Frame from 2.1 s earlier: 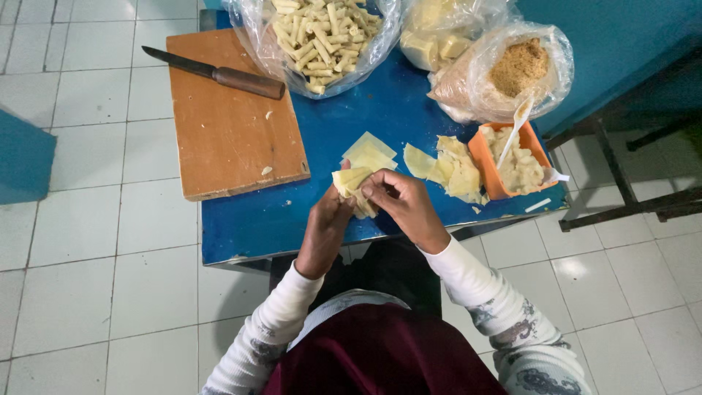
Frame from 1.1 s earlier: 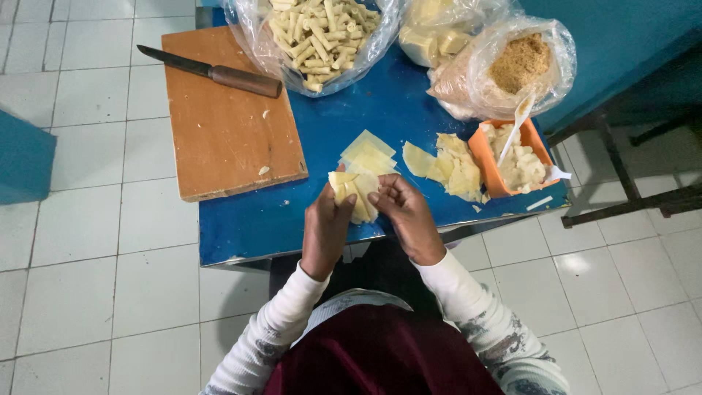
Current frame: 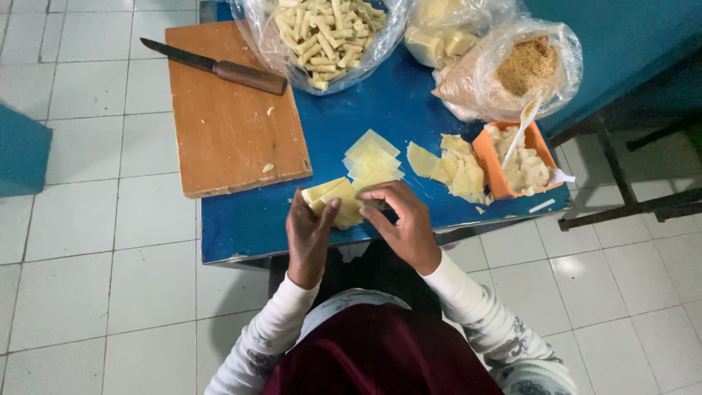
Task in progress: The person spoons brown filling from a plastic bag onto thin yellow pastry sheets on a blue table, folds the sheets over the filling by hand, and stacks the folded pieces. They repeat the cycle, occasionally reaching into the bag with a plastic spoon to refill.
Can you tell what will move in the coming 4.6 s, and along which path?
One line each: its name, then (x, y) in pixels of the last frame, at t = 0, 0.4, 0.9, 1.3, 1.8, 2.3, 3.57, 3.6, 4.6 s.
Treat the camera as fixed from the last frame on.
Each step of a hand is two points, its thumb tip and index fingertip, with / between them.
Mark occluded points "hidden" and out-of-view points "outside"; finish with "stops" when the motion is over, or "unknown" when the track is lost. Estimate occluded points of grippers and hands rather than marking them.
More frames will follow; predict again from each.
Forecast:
stack of yellow pastry sheets: (333, 202) (338, 202) (321, 205) (323, 202) (338, 203) (343, 205) (320, 210) (321, 209) (345, 212)
thin yellow pastry sheet: hidden (353, 198) (382, 176) (376, 193) (375, 180) (375, 180) hidden hidden hidden
thin yellow pastry sheet: hidden hidden hidden hidden hidden (357, 212) (379, 196) (379, 196) (377, 177)
left hand: (337, 200)/(326, 191) (340, 201)/(334, 189) (312, 203)/(313, 190) (290, 202)/(311, 189) (320, 201)/(335, 184) (354, 213)/(347, 200) (317, 217)/(313, 198) (318, 217)/(314, 198) (347, 213)/(343, 193)
right hand: (360, 211)/(362, 196) (365, 200)/(368, 200) (397, 183)/(400, 179) (377, 215)/(376, 205) (352, 212)/(354, 204) (364, 207)/(362, 211) (384, 218)/(380, 209) (383, 219)/(379, 210) (378, 205)/(376, 200)

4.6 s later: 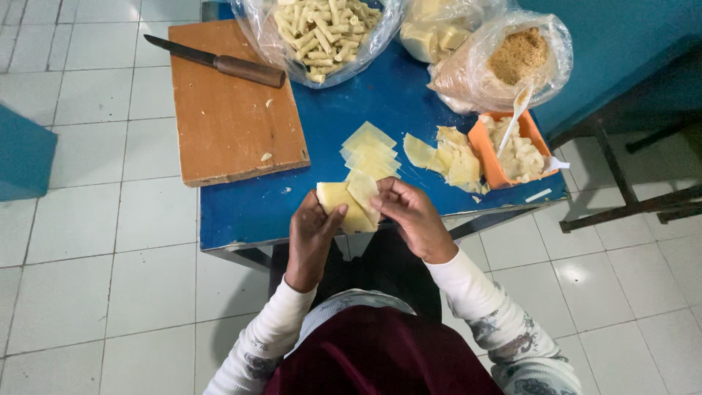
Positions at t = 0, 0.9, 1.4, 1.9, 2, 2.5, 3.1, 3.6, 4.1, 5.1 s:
stack of yellow pastry sheets: (343, 205) (254, 148) stops
white plastic spoon: (514, 117) (514, 117) (514, 117) (514, 117) (514, 117) (542, 64) (524, 71) stops
thin yellow pastry sheet: (365, 195) (378, 197) (382, 204) stops
left hand: (346, 206)/(342, 187) (302, 180)/(299, 153) (371, 238)/(373, 208) (367, 238)/(371, 211) stops
right hand: (376, 199)/(374, 194) (384, 223)/(376, 209) (491, 182)/(495, 161) (517, 146)/(521, 141) (502, 135)/(514, 133) (527, 70)/(534, 69) (561, 148)/(528, 140) (567, 184)/(535, 167) (539, 198)/(530, 178) (500, 196)/(501, 182)

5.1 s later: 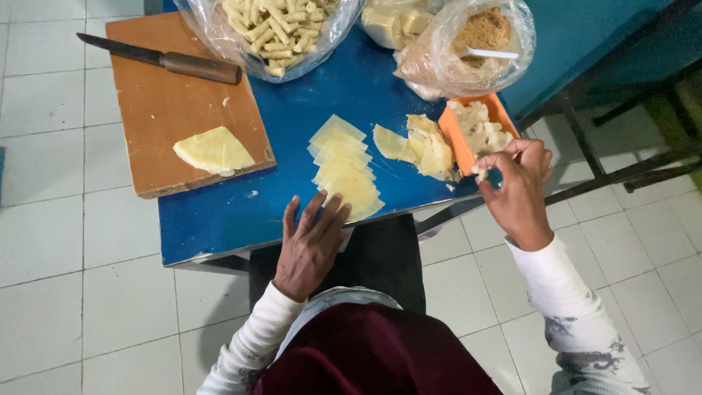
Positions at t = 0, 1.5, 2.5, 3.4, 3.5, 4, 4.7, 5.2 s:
left hand: (343, 234)/(347, 206) (365, 239)/(347, 209) (359, 234)/(343, 199) (356, 221)/(339, 201) (355, 215)/(339, 189) (346, 192)/(329, 156) (347, 193)/(330, 160) (349, 193)/(331, 162)
right hand: (475, 181)/(474, 167) (394, 172)/(357, 156) (396, 187)/(356, 174) (386, 158)/(340, 153) (383, 156)/(339, 148) (385, 148)/(346, 126) (384, 145)/(332, 142) (375, 110)/(325, 98)

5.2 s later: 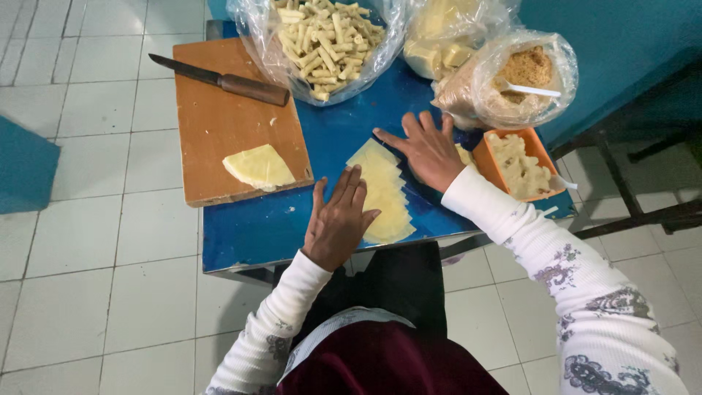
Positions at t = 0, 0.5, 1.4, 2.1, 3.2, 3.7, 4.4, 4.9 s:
white plastic spoon: (530, 89) (530, 89) (530, 89) (514, 102) (404, 218) (399, 223) (517, 113) (510, 105)
left hand: (377, 214)/(362, 182) (378, 212)/(362, 182) (371, 207)/(360, 179) (366, 229)/(350, 218) (365, 229)/(361, 229) (369, 222)/(363, 217) (371, 240)/(373, 225) (363, 235)/(371, 223)
right hand: (409, 135)/(361, 121) (404, 142)/(365, 123) (433, 146)/(404, 136) (530, 100)/(526, 95) (430, 220)/(426, 215) (437, 237)/(429, 228) (542, 133)/(538, 122) (450, 205)/(443, 190)

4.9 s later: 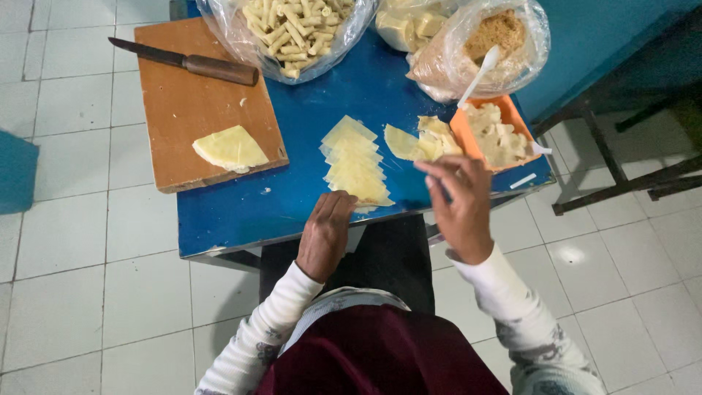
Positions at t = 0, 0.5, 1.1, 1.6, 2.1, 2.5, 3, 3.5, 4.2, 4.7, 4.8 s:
white plastic spoon: (480, 72) (480, 72) (480, 72) (480, 72) (480, 72) (480, 72) (480, 72) (480, 72) (480, 72) (461, 88) (451, 85)
thin yellow pastry sheet: (367, 195) (365, 197) (363, 196) (362, 197) (364, 190) (362, 186) (369, 164) (367, 164) hidden hidden hidden
left hand: (346, 215)/(353, 202) (350, 213)/(354, 201) (353, 196)/(356, 193) (357, 204)/(357, 200) (358, 197)/(357, 195) (358, 203)/(357, 196) (362, 223)/(360, 196) (364, 226)/(362, 198) (368, 229)/(366, 197) (362, 227)/(363, 197) (362, 226)/(363, 196)
right hand: (430, 180)/(422, 165) (373, 217)/(377, 196) (371, 195)/(370, 187) (367, 208)/(369, 198) (371, 200)/(372, 191) (379, 205)/(369, 187) (383, 180)/(358, 159) (372, 172)/(363, 144) (487, 2)/outside (461, 95)/(458, 76) (471, 96)/(455, 76)

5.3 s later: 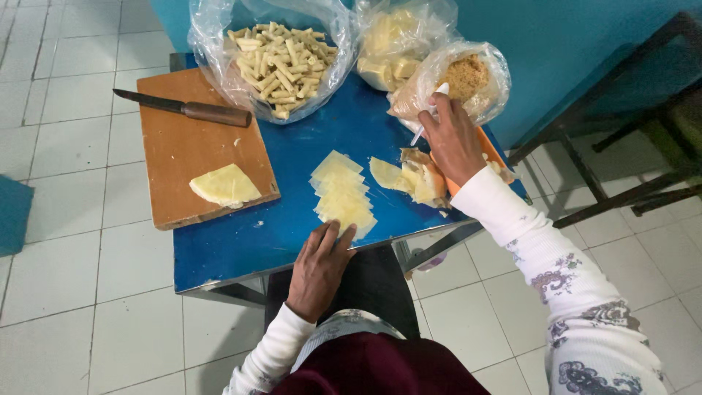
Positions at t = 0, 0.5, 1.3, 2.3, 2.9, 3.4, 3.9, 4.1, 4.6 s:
white plastic spoon: (431, 112) (480, 84) (470, 108) (365, 217) (369, 216) (459, 88) (468, 96) stops
left hand: (353, 254)/(353, 226) (349, 256)/(351, 229) (349, 254)/(350, 228) (335, 240)/(336, 233) (340, 231)/(337, 224) (345, 241)/(342, 223) (340, 230)/(340, 224) (341, 232)/(342, 225) (345, 239)/(347, 227)
right hand: (423, 130)/(423, 117) (479, 82)/(479, 75) (476, 102)/(474, 99) (389, 214)/(385, 210) (398, 215)/(395, 210) (472, 72)/(470, 72) (387, 239)/(377, 231) (376, 238)/(377, 220) (362, 233)/(358, 219)

